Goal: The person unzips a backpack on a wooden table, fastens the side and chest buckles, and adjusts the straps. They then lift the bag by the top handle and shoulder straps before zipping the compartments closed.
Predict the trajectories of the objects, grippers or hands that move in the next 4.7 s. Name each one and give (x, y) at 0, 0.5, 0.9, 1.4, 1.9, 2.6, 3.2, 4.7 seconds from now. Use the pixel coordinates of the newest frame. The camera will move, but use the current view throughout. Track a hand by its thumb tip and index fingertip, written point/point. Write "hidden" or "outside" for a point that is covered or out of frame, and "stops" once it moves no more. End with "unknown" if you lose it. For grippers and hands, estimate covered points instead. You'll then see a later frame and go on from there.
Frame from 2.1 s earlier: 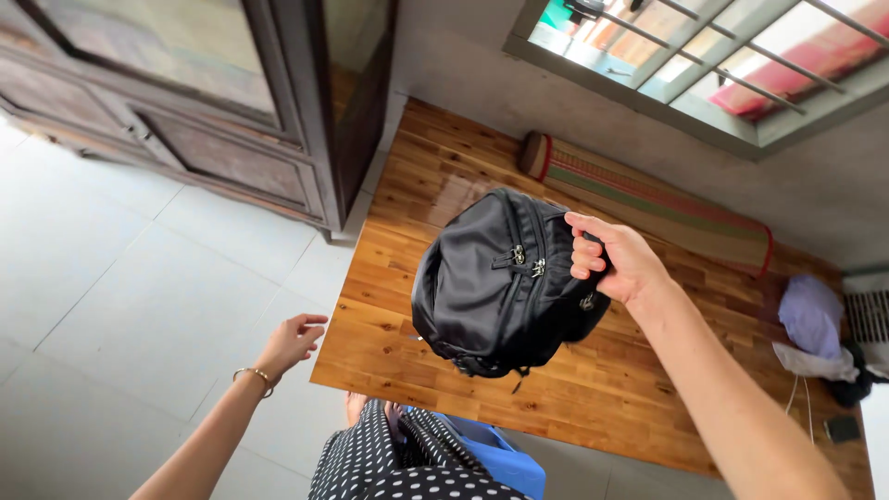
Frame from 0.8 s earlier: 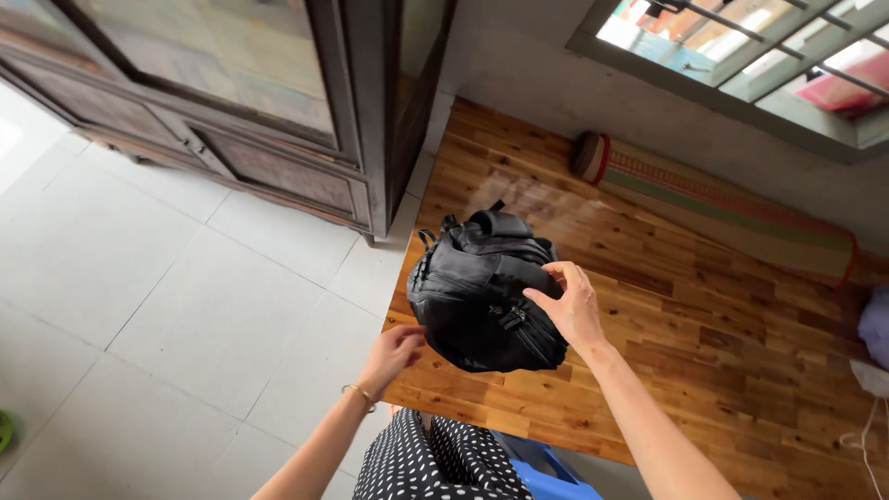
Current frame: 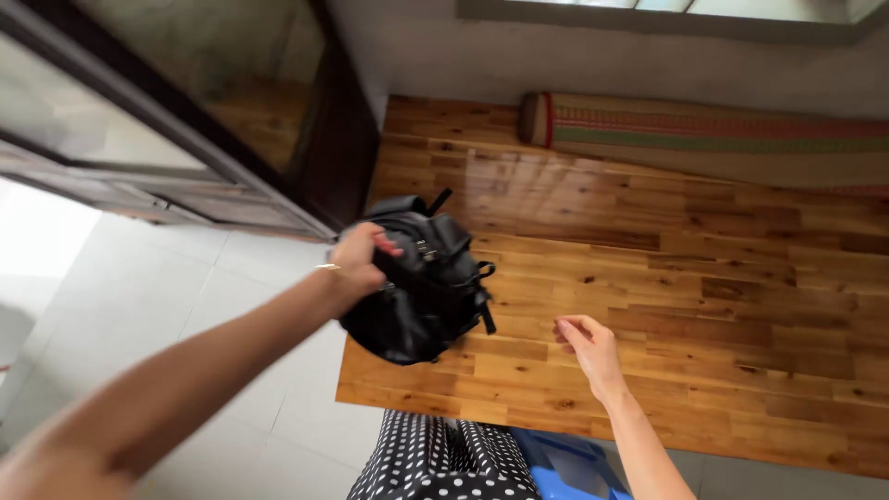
black backpack: (413, 282) (480, 273) (509, 256) (474, 244) (458, 245) (468, 259) (460, 249) (483, 252)
left hand: (385, 235)/(380, 237) (419, 201)/(417, 217) (477, 229)/(464, 253) (461, 269)/(437, 249) (494, 277)/(476, 254) (491, 285)/(468, 274) (460, 250)/(450, 256) (474, 262)/(461, 256)
right hand: (565, 322)/(558, 320) (628, 352)/(619, 354) (594, 338)/(588, 339) (521, 245)/(507, 207) (524, 234)/(533, 220) (547, 269)/(546, 272) (500, 218)/(505, 230) (521, 245)/(526, 248)

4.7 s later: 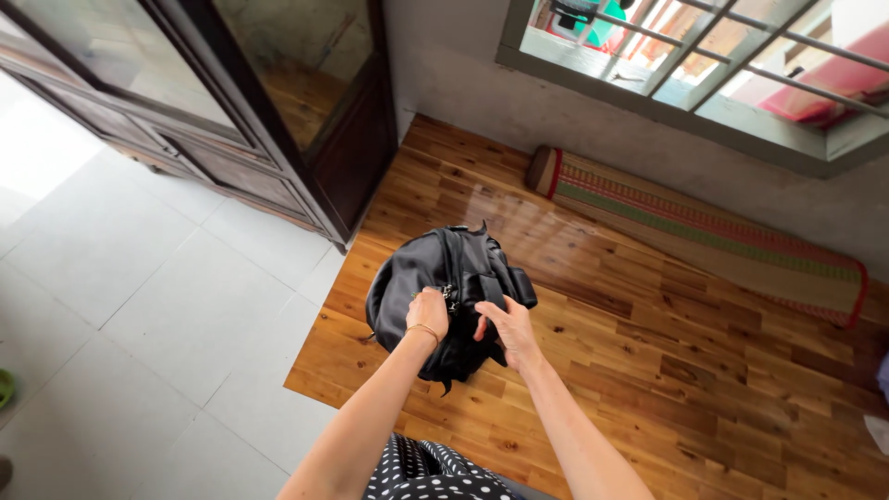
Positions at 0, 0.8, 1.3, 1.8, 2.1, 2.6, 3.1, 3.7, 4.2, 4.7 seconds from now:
black backpack: (447, 301) (440, 305) (431, 311) (421, 308) (414, 311) (547, 265) (479, 247) (432, 323) (439, 323) (439, 328)
left hand: (441, 309)/(430, 300) (420, 295)/(408, 300) (415, 326)/(401, 328) (420, 325)/(413, 328) (428, 316)/(423, 317) (417, 292)/(443, 293) (341, 269)/(388, 269) (362, 306)/(346, 309) (407, 317)/(384, 304) (406, 311)/(387, 301)
right hand: (479, 304)/(484, 308) (481, 275)/(487, 281) (459, 286)/(466, 290) (452, 281)/(465, 287) (479, 265)/(482, 265) (721, 72)/(690, 93) (630, 106)/(645, 111) (528, 280)/(532, 287) (436, 329)/(457, 326) (449, 322)/(452, 329)

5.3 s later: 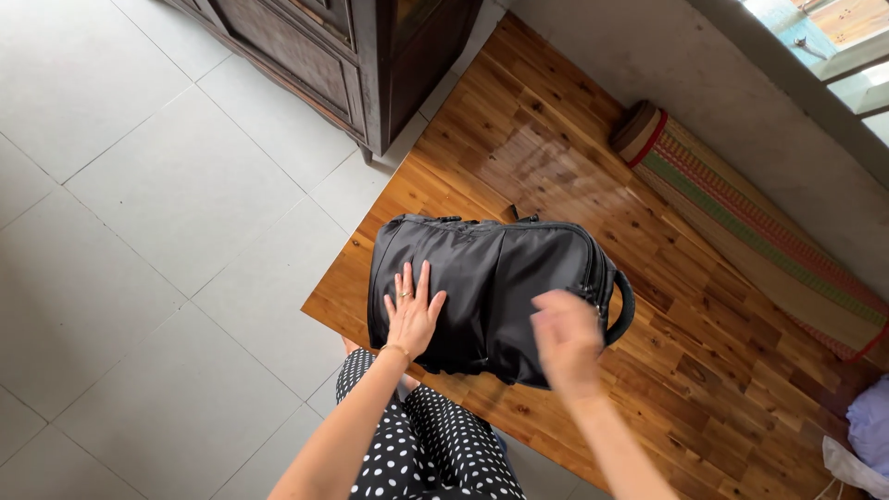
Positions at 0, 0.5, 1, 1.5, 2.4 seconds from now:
black backpack: (489, 297) (485, 295) (445, 270) (429, 159) (430, 123)
left hand: (442, 295)/(424, 264) (449, 312)/(442, 289) (475, 261)/(431, 234) (424, 207)/(402, 213) (430, 135)/(352, 109)
right hand: (539, 318)/(543, 304) (590, 301)/(587, 308) (496, 234)/(504, 240) (498, 113)/(498, 94) (452, 10)/outside

